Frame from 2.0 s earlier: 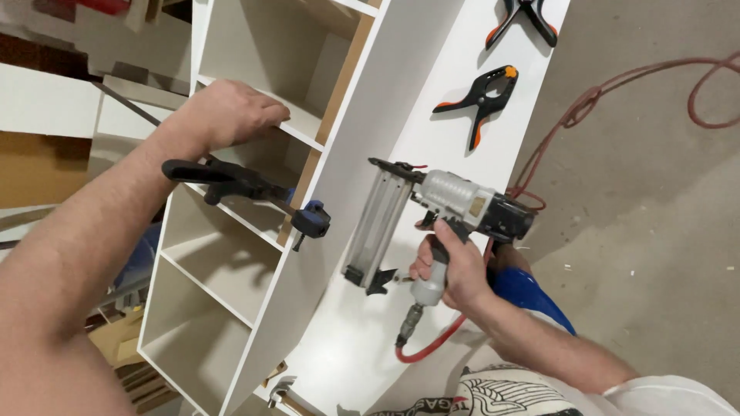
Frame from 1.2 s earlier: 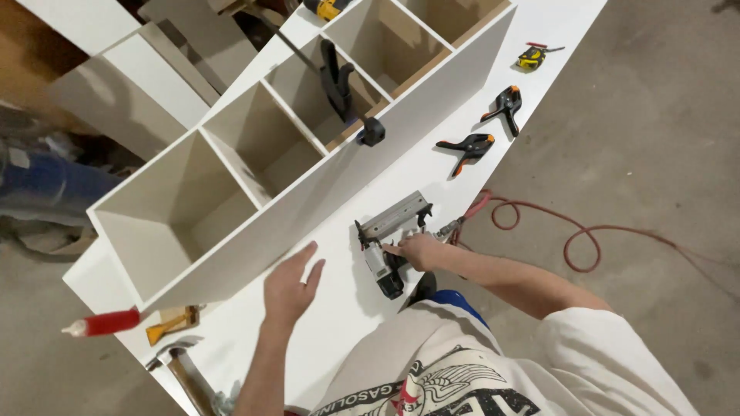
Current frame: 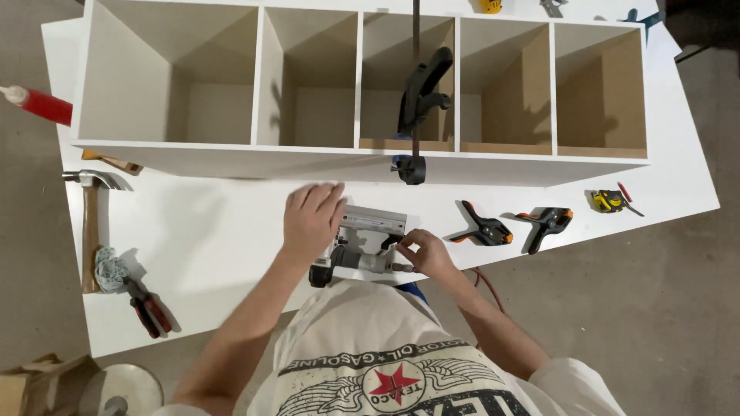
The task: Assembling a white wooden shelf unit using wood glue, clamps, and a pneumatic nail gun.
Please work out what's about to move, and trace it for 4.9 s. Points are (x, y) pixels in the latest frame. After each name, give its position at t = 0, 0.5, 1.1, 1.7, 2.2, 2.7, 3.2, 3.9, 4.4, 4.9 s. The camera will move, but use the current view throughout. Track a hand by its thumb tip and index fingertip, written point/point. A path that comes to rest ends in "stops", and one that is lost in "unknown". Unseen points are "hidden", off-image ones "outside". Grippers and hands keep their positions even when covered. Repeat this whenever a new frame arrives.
left hand: (345, 201)/(343, 187) (354, 153)/(354, 152) (357, 225)/(350, 232) (297, 180)/(289, 178) (302, 171)/(313, 159) (334, 147)/(343, 148) (332, 132)/(355, 131) (347, 129)/(334, 121) (344, 136)/(344, 116) (339, 134)/(359, 136)
right hand: (396, 249)/(402, 245) (394, 252)/(398, 252) (398, 251)/(400, 250) (355, 269)/(361, 258) (335, 269)/(343, 258) (339, 275)/(344, 259) (317, 228)/(319, 223) (304, 166)/(313, 147) (336, 154)/(347, 145) (336, 153)/(346, 140)

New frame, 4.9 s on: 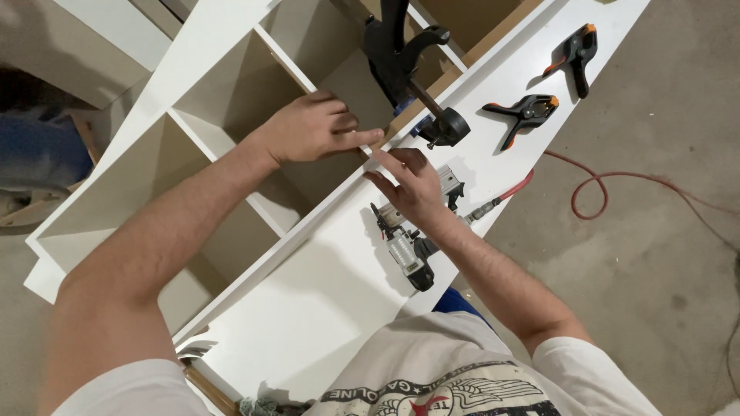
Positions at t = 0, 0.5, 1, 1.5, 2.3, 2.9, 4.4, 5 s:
silver pneumatic nail gun: (416, 232) (416, 232) (416, 232) (426, 244) (420, 242) (406, 242) (395, 242) (446, 248)
left hand: (358, 149)/(377, 133) (358, 148)/(380, 135) (362, 145)/(386, 134) (360, 145)/(385, 137) (347, 137)/(375, 133) (347, 138)/(370, 133) (344, 128)/(368, 133) (335, 137)/(365, 108)
right hand: (369, 168)/(373, 149) (369, 170)/(370, 150) (401, 221)/(399, 214) (445, 277)/(443, 259) (435, 244)/(411, 264) (421, 247)/(395, 240) (412, 247)/(385, 241) (450, 247)/(440, 278)

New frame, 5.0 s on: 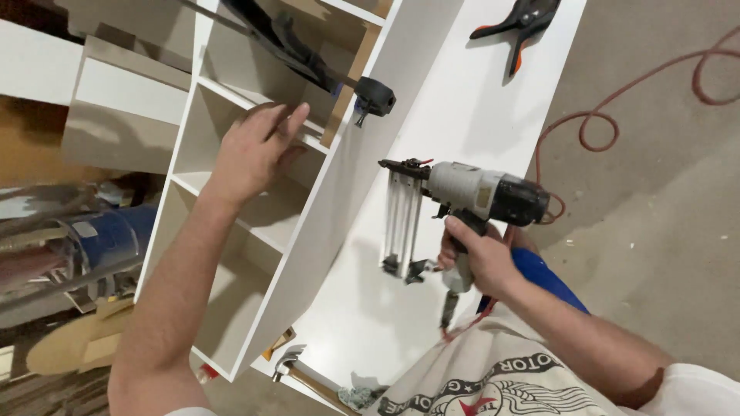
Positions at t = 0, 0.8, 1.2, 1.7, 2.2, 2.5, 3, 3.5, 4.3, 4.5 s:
silver pneumatic nail gun: (449, 215) (455, 213) (451, 210) (465, 209) stops
left hand: (300, 146)/(303, 110) (436, 268)/(415, 249) (454, 237)/(428, 230) (460, 232)/(432, 225) (482, 167)/(495, 183) outside outside outside outside outside
right hand: (446, 214)/(447, 250) (477, 231)/(458, 226) (474, 223)/(469, 220) (535, 81)/(540, 83) outside outside outside outside outside outside

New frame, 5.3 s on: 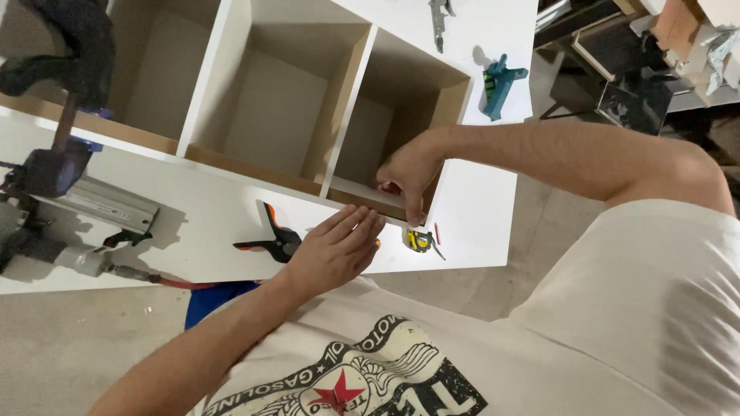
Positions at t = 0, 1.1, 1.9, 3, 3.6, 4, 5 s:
left hand: (383, 243)/(385, 222) (431, 227)/(388, 215) (420, 223)/(381, 211) (416, 232)/(380, 209) (418, 225)/(383, 211) (398, 226)/(368, 212) (393, 220)/(364, 206)
right hand: (416, 233)/(394, 195) (428, 218)/(432, 209) (426, 219)/(429, 217) (421, 209)/(425, 214) (413, 224)/(428, 216) (407, 217)/(414, 204) (410, 212)/(423, 209)

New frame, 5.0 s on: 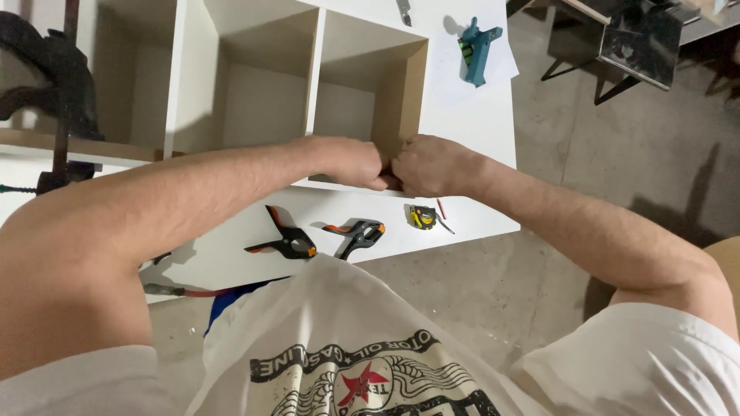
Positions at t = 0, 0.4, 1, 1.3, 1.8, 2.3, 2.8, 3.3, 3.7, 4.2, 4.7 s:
small white MDF spacer board: (356, 178) (353, 177) (352, 156) (381, 103) (189, 237) outside outside outside outside outside outside
left hand: (385, 192)/(358, 185) (385, 192)/(356, 186) (397, 150)/(371, 154) (400, 68)/(410, 80) (153, 194)/(208, 176) outside outside outside outside outside outside
right hand: (403, 184)/(416, 179) (403, 188)/(421, 180) (407, 125)/(414, 129) (436, 100)/(441, 75) (289, 211)/(316, 186) (169, 312)/(170, 312) outside outside outside outside outside

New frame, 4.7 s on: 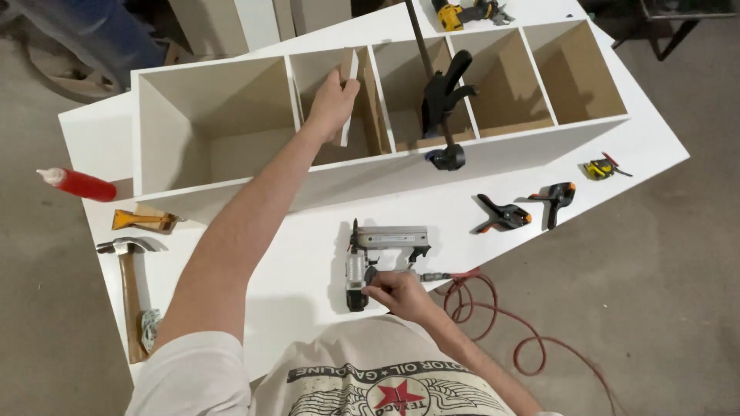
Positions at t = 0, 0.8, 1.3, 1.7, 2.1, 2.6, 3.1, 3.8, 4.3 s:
small white MDF spacer board: (346, 97) (353, 144) (357, 155) (352, 158) (345, 162) (338, 161) (341, 164) (345, 164) (338, 164)
black and orange spring clamp: (505, 215) (505, 215) (505, 215) (505, 215) (505, 215) (506, 215) (490, 219) (403, 184) (369, 139)
left hand: (353, 80)/(352, 80) (370, 152)/(366, 145) (369, 174)/(373, 146) (375, 167)/(371, 160) (378, 160)/(378, 162) (376, 156)/(374, 163) (368, 161)/(364, 163) stops
right hand: (364, 291)/(373, 295) (378, 273)/(384, 277) (365, 275)/(370, 279) (360, 279)/(366, 280) (389, 257)/(389, 253) (484, 241)/(483, 201) (454, 236)/(462, 196) (440, 158)/(412, 137) (378, 109)/(364, 100)

